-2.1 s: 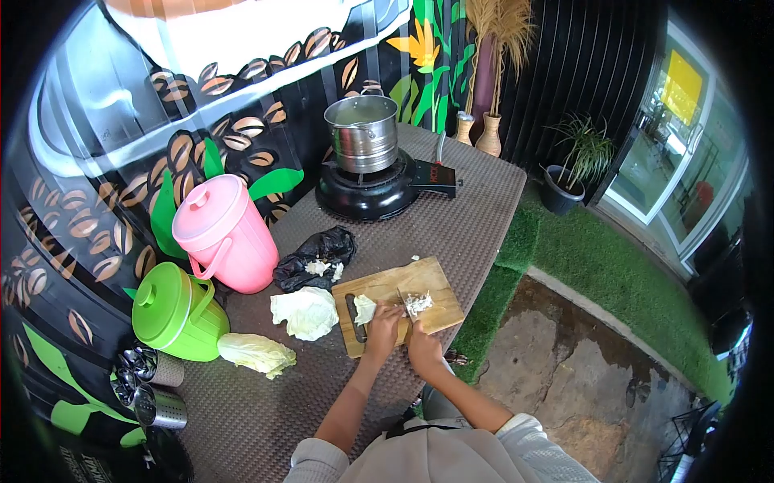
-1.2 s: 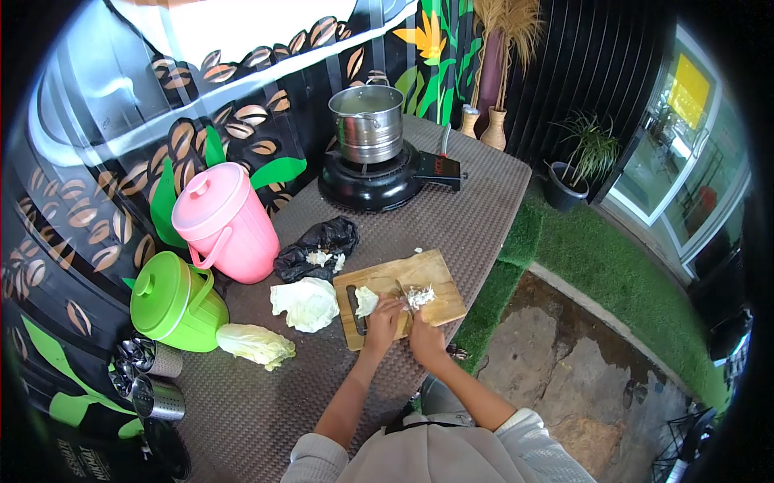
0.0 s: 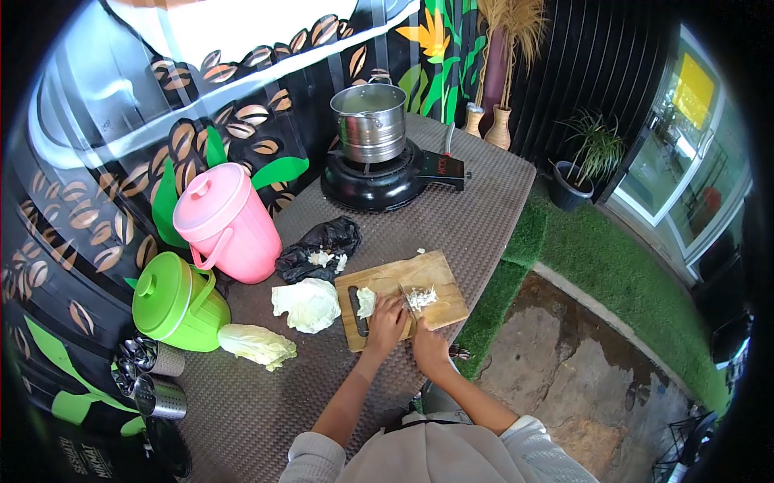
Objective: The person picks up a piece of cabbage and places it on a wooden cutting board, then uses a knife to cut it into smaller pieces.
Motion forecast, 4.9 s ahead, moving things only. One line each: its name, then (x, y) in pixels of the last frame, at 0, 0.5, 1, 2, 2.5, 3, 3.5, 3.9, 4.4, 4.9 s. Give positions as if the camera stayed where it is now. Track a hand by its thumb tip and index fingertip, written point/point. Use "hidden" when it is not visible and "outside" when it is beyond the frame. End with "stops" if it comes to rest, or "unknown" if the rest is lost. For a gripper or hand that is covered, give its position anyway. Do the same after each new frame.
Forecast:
right hand: (416, 335)/(424, 327) (414, 328)/(421, 321) (413, 319)/(421, 311) (415, 316)/(424, 310) (413, 323)/(422, 313) (415, 320)/(422, 311) (411, 318)/(421, 307) (412, 320)/(421, 305) (410, 325)/(417, 319) (411, 332)/(418, 324)

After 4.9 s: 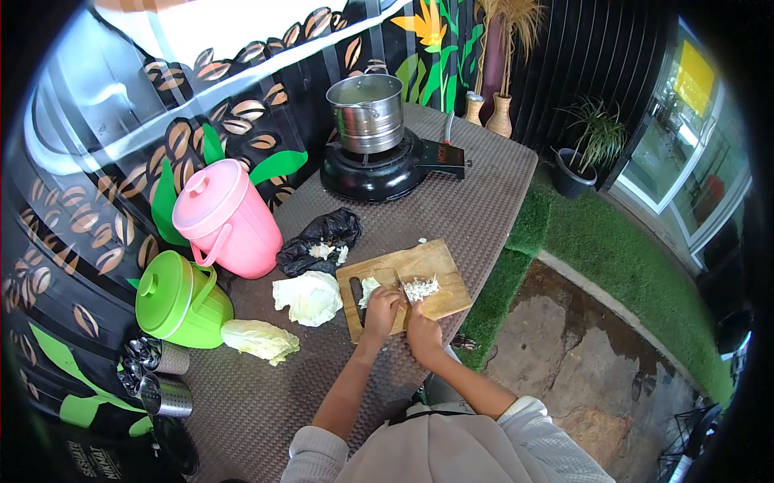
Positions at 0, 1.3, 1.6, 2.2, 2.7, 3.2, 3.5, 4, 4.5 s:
right hand: (414, 323)/(420, 315) (411, 321)/(418, 317) (410, 319)/(417, 312) (410, 322)/(421, 312) (407, 318)/(418, 312) (414, 315)/(422, 303) (414, 322)/(421, 313) (409, 316)/(419, 306) (411, 312)/(418, 297)

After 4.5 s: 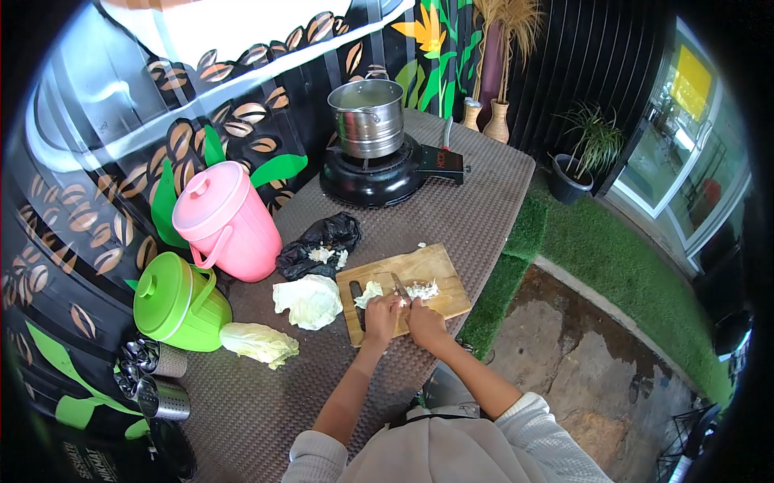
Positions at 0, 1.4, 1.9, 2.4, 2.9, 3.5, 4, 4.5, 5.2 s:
small pale green cabbage piece: (369, 292) (369, 292) (369, 292) (369, 292) (369, 292) (377, 302) (377, 312) stops
left hand: (398, 303)/(396, 298) (396, 306)/(397, 294) (398, 307)/(398, 300) (396, 301)/(394, 296) (395, 302)/(392, 301) (377, 310)/(375, 298) (375, 312)/(377, 300) (388, 303)/(385, 300) (389, 307)/(386, 305)
right hand: (411, 315)/(418, 301) (410, 329)/(418, 322) (408, 327)/(419, 319) (407, 324)/(416, 319) (406, 320)/(415, 315) (403, 324)/(416, 317) (404, 325)/(412, 315) (400, 325)/(411, 319) (400, 325)/(406, 319)

